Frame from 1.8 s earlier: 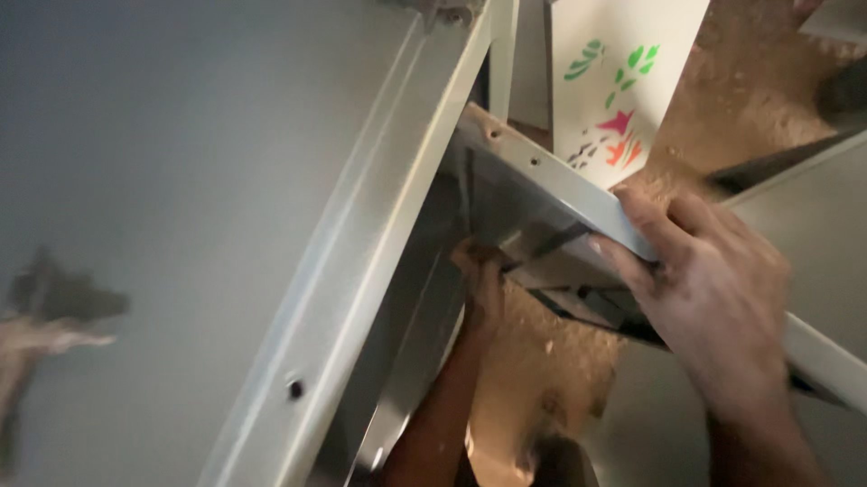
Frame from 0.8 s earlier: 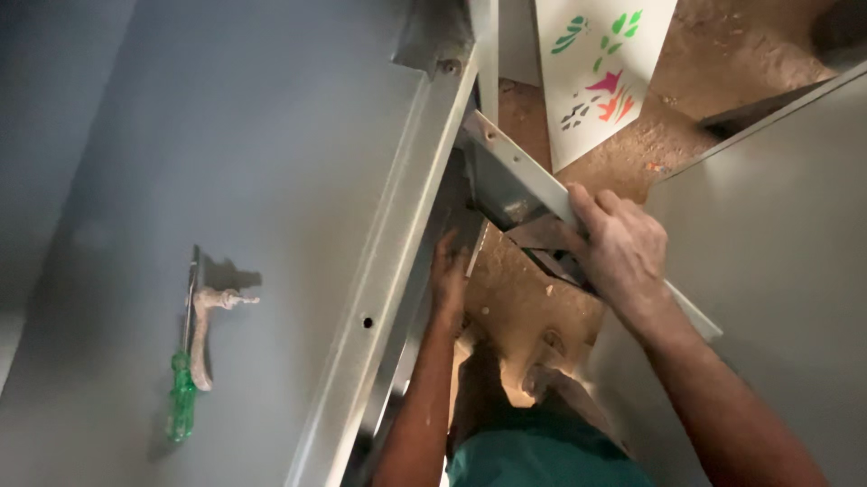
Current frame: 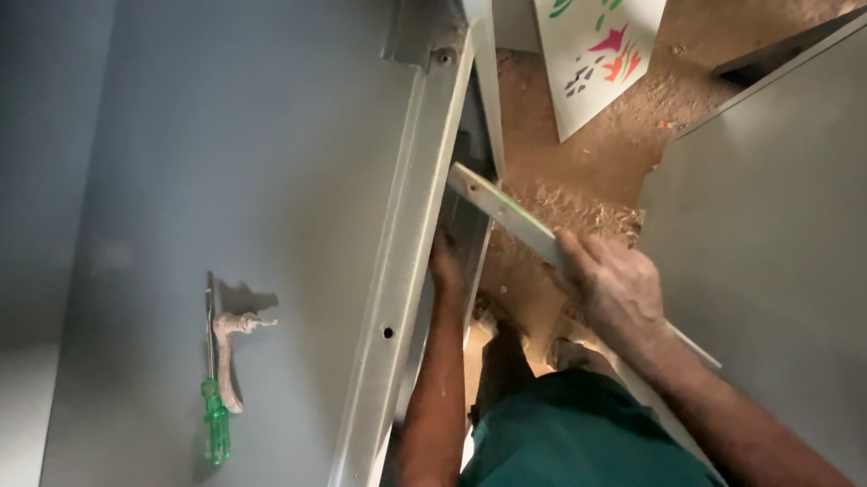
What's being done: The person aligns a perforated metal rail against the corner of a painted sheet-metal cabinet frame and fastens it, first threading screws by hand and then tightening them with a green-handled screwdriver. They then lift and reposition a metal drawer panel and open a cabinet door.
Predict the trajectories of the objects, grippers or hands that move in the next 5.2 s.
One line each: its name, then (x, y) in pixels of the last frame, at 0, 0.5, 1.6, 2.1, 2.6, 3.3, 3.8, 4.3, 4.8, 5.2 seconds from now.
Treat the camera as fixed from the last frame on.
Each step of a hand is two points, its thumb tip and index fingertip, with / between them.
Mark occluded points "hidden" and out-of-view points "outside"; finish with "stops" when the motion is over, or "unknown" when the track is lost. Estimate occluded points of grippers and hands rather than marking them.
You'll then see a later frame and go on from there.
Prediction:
grey metal door panel with perforated edge: (572, 262) (578, 228) (584, 188) (581, 177) (585, 150) (602, 153) (605, 157) (591, 145) (581, 153) (575, 142)
small flat metal hinge bracket: hidden hidden hidden hidden hidden (479, 159) (482, 148) (490, 145) (490, 129) (479, 121)
left hand: (431, 219)/(422, 207) (388, 191)/(384, 184) (398, 139)/(379, 141) (411, 103)/(400, 108) (410, 140)/(414, 144) (460, 155)/(448, 141) (451, 140)/(458, 130) (467, 124)/(467, 116) (460, 111)/(468, 106) (453, 118)/(454, 103)
right hand: (552, 268)/(562, 232) (533, 224)/(545, 181) (533, 183)/(549, 138) (529, 174)/(538, 114) (518, 143)/(528, 105) (541, 150)/(551, 107) (545, 149)/(557, 107) (532, 139)/(554, 100) (523, 135)/(551, 108) (519, 128)/(547, 105)

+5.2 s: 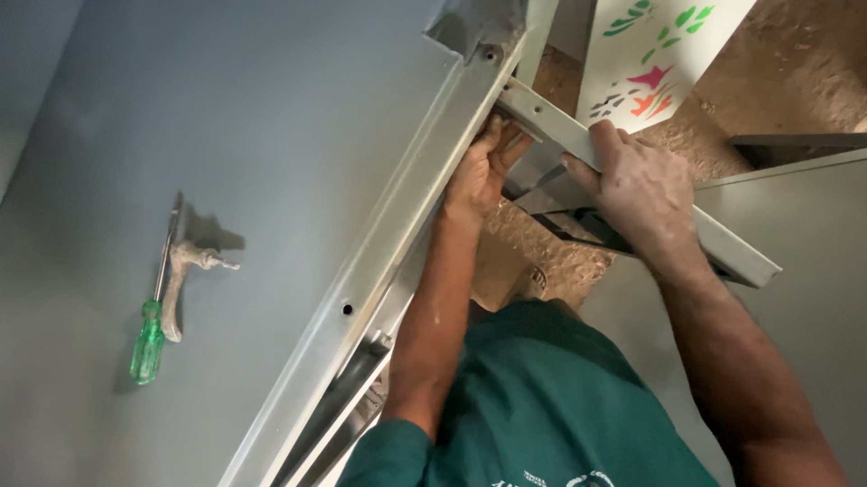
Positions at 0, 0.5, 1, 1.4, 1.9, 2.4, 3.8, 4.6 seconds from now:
grey metal door panel with perforated edge: (616, 192) (611, 188) (613, 168) (614, 155) (615, 153) (612, 153) (633, 149) (642, 152)
left hand: (497, 119)/(502, 102) (494, 121)/(499, 105) (500, 115)/(498, 93) (498, 113)/(495, 92) (501, 114)/(500, 91) (498, 134)/(495, 110) (502, 107)/(506, 86) (503, 108)/(503, 85)
right hand: (565, 158)/(601, 142) (557, 162)/(594, 145) (562, 154)/(592, 127) (564, 145)/(591, 118) (564, 142)/(591, 112) (562, 143)/(589, 109) (552, 131)/(533, 71) (558, 137)/(552, 61)

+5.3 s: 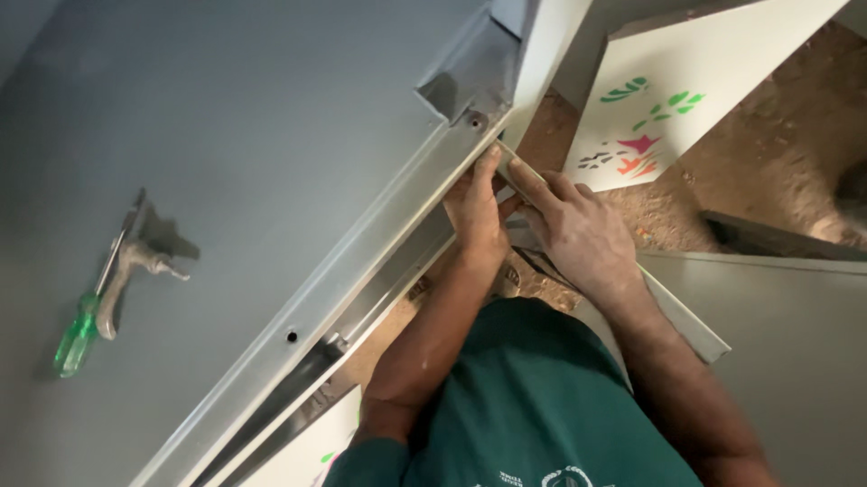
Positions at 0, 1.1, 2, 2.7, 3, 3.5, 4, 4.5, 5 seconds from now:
grey metal door panel with perforated edge: (596, 249) (584, 256) (587, 250) (594, 246) (593, 244) (612, 247) (618, 250) (620, 248) (609, 253)
left hand: (495, 147)/(481, 136) (475, 167)/(491, 156) (484, 173)/(491, 158) (472, 170)/(473, 154) (470, 173)/(473, 158) (487, 173)/(487, 154) (483, 171)/(484, 153) (482, 175)/(488, 162) (483, 174)/(488, 163)
right hand: (524, 214)/(517, 162) (509, 215)/(522, 154) (523, 215)/(530, 144) (513, 214)/(534, 157) (513, 206)/(534, 155) (542, 216)/(558, 166) (546, 215)/(563, 167) (542, 218)/(563, 164) (543, 227)/(561, 177)

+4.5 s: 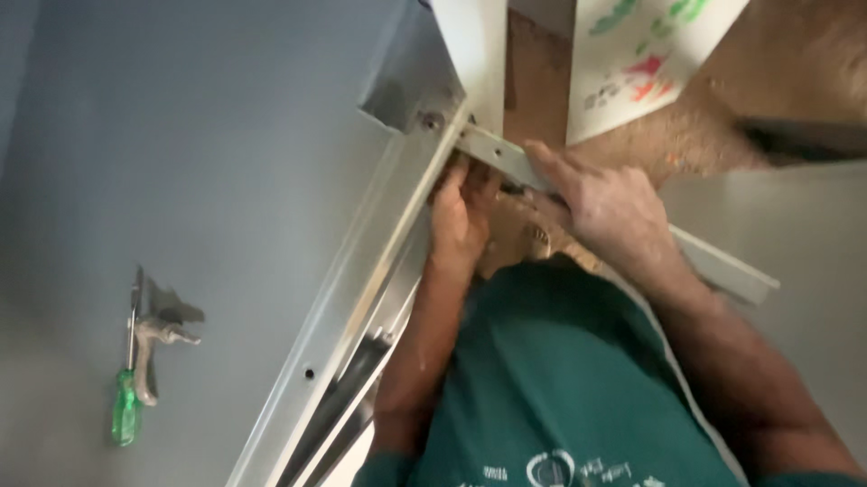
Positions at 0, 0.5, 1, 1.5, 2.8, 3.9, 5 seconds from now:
grey metal door panel with perforated edge: (610, 216) (604, 220) (600, 212) (600, 206) (595, 199) stops
right hand: (520, 200)/(531, 137) (527, 206)/(537, 147) (523, 198)/(532, 142) (528, 196)/(536, 137) (542, 185)/(542, 127) (535, 185)/(538, 127) (535, 187)/(541, 130)

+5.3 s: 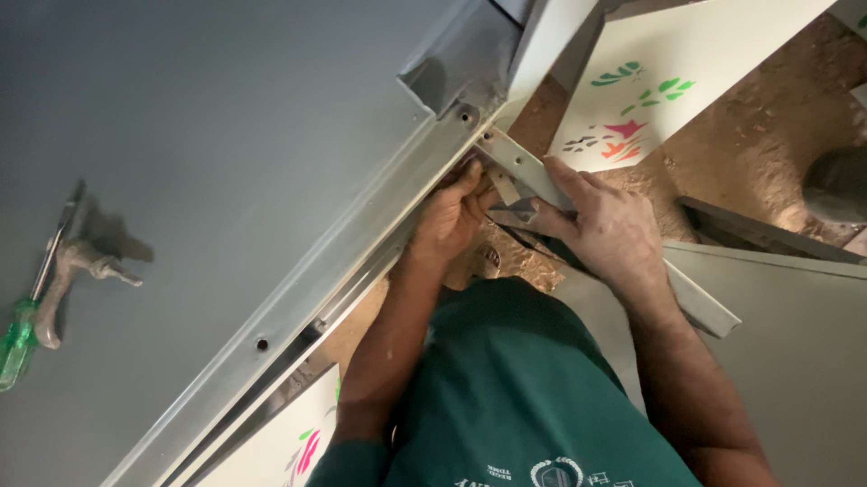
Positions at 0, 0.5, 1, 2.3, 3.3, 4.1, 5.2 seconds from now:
right hand: (535, 211)/(553, 160) (518, 197)/(516, 140) (528, 196)/(520, 143) (527, 195)/(524, 139) (531, 190)/(526, 136) stops

